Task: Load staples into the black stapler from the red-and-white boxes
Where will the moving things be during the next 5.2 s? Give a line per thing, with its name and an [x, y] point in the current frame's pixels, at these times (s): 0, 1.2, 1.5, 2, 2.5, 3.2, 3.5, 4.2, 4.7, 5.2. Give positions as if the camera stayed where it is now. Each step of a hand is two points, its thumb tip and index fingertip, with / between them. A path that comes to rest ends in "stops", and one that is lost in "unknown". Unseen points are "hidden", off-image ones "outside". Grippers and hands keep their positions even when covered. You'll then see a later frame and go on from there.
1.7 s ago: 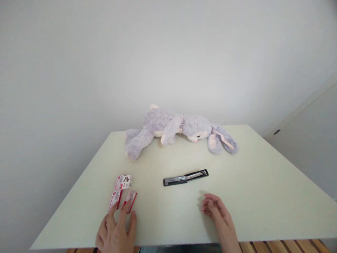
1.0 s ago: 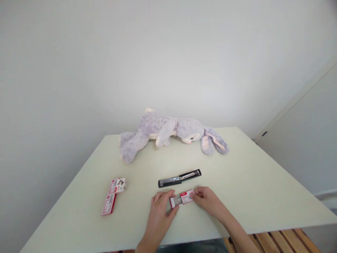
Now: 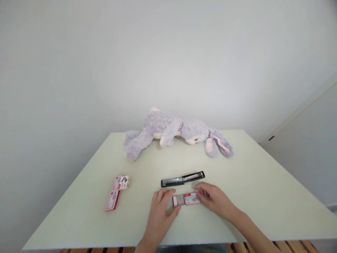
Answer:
black stapler: [183, 179] [189, 182] [188, 182] [189, 186] [183, 184] [183, 193] [183, 193] [182, 194] [186, 197] [185, 197]
red-and-white staple box: [187, 199] [187, 202] [187, 202] [187, 202] [187, 202] [175, 199] [175, 200] [175, 200] hidden hidden
red-and-white staple box: [112, 200] [112, 200] [112, 200] [112, 200] [112, 200] [112, 200] [113, 199] [163, 199] [178, 202] [178, 202]
red-and-white staple box: [117, 183] [117, 183] [117, 183] [117, 183] [117, 183] [117, 183] [117, 183] [117, 183] [117, 183] [120, 211]
left hand: [175, 205]/[175, 191] [172, 194]/[172, 187] [172, 194]/[173, 187] [174, 194]/[175, 187] [169, 199]/[176, 189] [174, 210]/[179, 188] [125, 195]/[111, 193] [163, 208]/[165, 190] [154, 190]/[155, 175] [124, 215]/[125, 199]
right hand: [200, 195]/[195, 192] [178, 190]/[173, 190] [181, 191]/[179, 189] [199, 185]/[197, 180] [186, 188]/[185, 185] [183, 193]/[181, 186] [183, 192]/[182, 186] [183, 193]/[181, 186] [186, 196]/[184, 190] [186, 197]/[184, 190]

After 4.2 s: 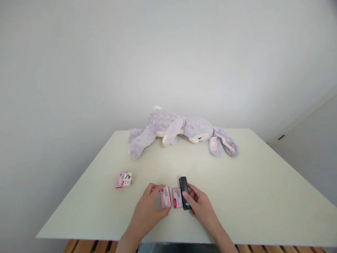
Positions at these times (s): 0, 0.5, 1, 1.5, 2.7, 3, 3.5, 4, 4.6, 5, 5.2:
black stapler: [185, 193] [188, 196] [188, 196] [187, 196] [191, 195] [228, 186] [237, 181] stops
red-and-white staple box: [165, 197] [181, 200] [181, 200] hidden hidden hidden hidden hidden hidden hidden hidden
red-and-white staple box: [120, 180] [120, 180] [123, 207] [180, 200] [184, 201] [223, 191] [231, 185] stops
small white staple box with a stapler picture: [127, 179] [127, 179] [127, 179] [127, 179] [181, 184] [215, 175] [223, 171] stops
left hand: [166, 206]/[167, 188] [157, 188]/[158, 173] [127, 210]/[129, 196] [180, 211]/[187, 189] [181, 198]/[184, 189] [217, 189]/[220, 183] [180, 189]/[183, 183] [171, 202]/[171, 185] stops
right hand: [185, 192]/[184, 185] [189, 195]/[186, 188] [188, 196]/[186, 189] [188, 195]/[185, 189] [190, 211]/[187, 188] [227, 202]/[222, 188] [237, 199]/[232, 192] [184, 202]/[182, 184] unknown

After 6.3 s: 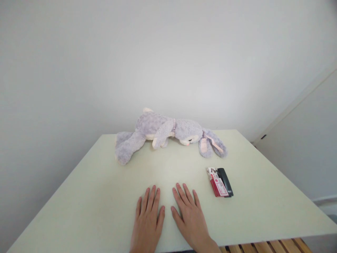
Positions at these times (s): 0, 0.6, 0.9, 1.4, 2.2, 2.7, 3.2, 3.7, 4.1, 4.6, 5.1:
black stapler: [225, 182] [225, 182] [225, 182] [225, 182] [166, 202] [171, 202] [170, 202] [181, 194] [172, 194] [181, 192] [181, 192]
red-and-white staple box: hidden hidden hidden hidden hidden [148, 212] [148, 212] [163, 215] [170, 214] [172, 212] [176, 209]
red-and-white staple box: hidden hidden hidden hidden hidden hidden [132, 204] [125, 212] stops
red-and-white staple box: [221, 186] [221, 186] [221, 186] [221, 186] [155, 211] [136, 188] [137, 183] stops
small white staple box with a stapler picture: [212, 173] [212, 173] [212, 173] [212, 173] [154, 191] [155, 178] stops
left hand: [161, 209]/[161, 191] [161, 209]/[161, 191] [161, 209]/[161, 191] [203, 192]/[202, 183] [153, 198]/[149, 191] [138, 187]/[134, 180] [138, 207]/[141, 197] [164, 215]/[166, 204] [168, 221]/[171, 199] [165, 220]/[169, 209] [164, 217]/[166, 207]
right hand: [176, 207]/[173, 189] [175, 208]/[173, 189] [175, 208]/[173, 189] [232, 175]/[227, 170] [164, 197]/[162, 194] [170, 198]/[169, 190] [169, 203]/[171, 187] [185, 200]/[178, 187] [173, 189]/[173, 187] [195, 199]/[192, 207] [188, 200]/[188, 202]

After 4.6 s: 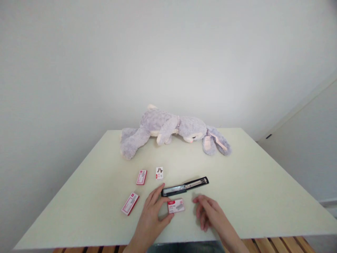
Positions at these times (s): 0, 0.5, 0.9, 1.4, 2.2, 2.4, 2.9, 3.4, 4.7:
black stapler: [185, 187] [185, 187] [186, 185] [183, 186] [183, 185] [176, 186] [175, 181] [180, 180] [161, 189]
red-and-white staple box: [176, 206] [180, 203] [169, 204] [174, 204] [179, 200] [179, 200] [181, 200] [138, 204] [153, 193]
small white staple box with a stapler picture: [159, 173] [159, 173] [159, 173] [159, 173] [159, 173] [159, 173] [159, 173] [159, 173] [154, 179]
silver strip of staples: [174, 190] [174, 190] [168, 191] [176, 204] hidden hidden hidden hidden hidden
left hand: [168, 212]/[172, 203] [167, 210]/[170, 200] [167, 210]/[171, 197] [168, 210]/[170, 201] [172, 205]/[174, 194] [171, 205]/[174, 193] [179, 210]/[184, 199] [141, 201]/[137, 205] [152, 192]/[154, 176]
right hand: [198, 194]/[195, 202] [191, 194]/[191, 197] [166, 192]/[166, 192] [181, 208]/[176, 208] [197, 184]/[195, 178] [182, 185]/[182, 180] [179, 185]/[178, 182] [183, 183]/[184, 181] [161, 189]/[160, 188]

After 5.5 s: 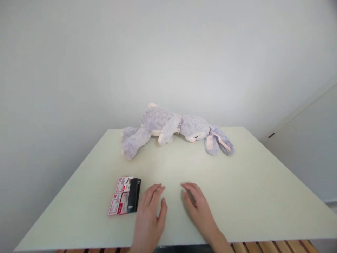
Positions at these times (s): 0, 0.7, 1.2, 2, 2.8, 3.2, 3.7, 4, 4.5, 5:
black stapler: [134, 195] [134, 195] [134, 195] [134, 195] [134, 195] [134, 195] [134, 195] [143, 184] [176, 187] [182, 178]
left hand: [161, 200]/[164, 186] [177, 199]/[177, 181] [177, 199]/[175, 181] unknown
right hand: [187, 194]/[182, 187] [191, 201]/[189, 184] unknown

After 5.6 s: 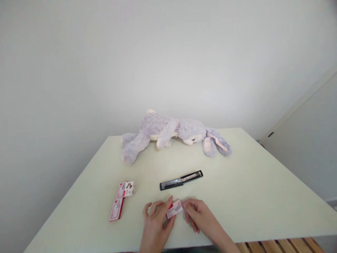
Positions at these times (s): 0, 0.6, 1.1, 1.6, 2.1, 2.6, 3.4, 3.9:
black stapler: [181, 181] [181, 181] [181, 181] [181, 181] [183, 181] [189, 185] [189, 188] [186, 183]
red-and-white staple box: [174, 209] [183, 201] [175, 203] [185, 202] [184, 205] stops
silver strip of staples: hidden hidden [178, 197] [179, 195] [179, 193] [177, 192] [180, 190] hidden
left hand: [170, 215]/[173, 198] [176, 209]/[177, 192] [176, 209]/[177, 191] [176, 202]/[178, 197] [171, 192]/[170, 186] [176, 197]/[175, 191] [179, 197]/[178, 190] [176, 203]/[185, 197]
right hand: [183, 201]/[182, 210] [193, 197]/[192, 197] [185, 199]/[184, 201] [195, 206]/[191, 200] [180, 196]/[177, 197] [178, 194]/[175, 194] [197, 185]/[196, 183] [188, 186]/[190, 185]

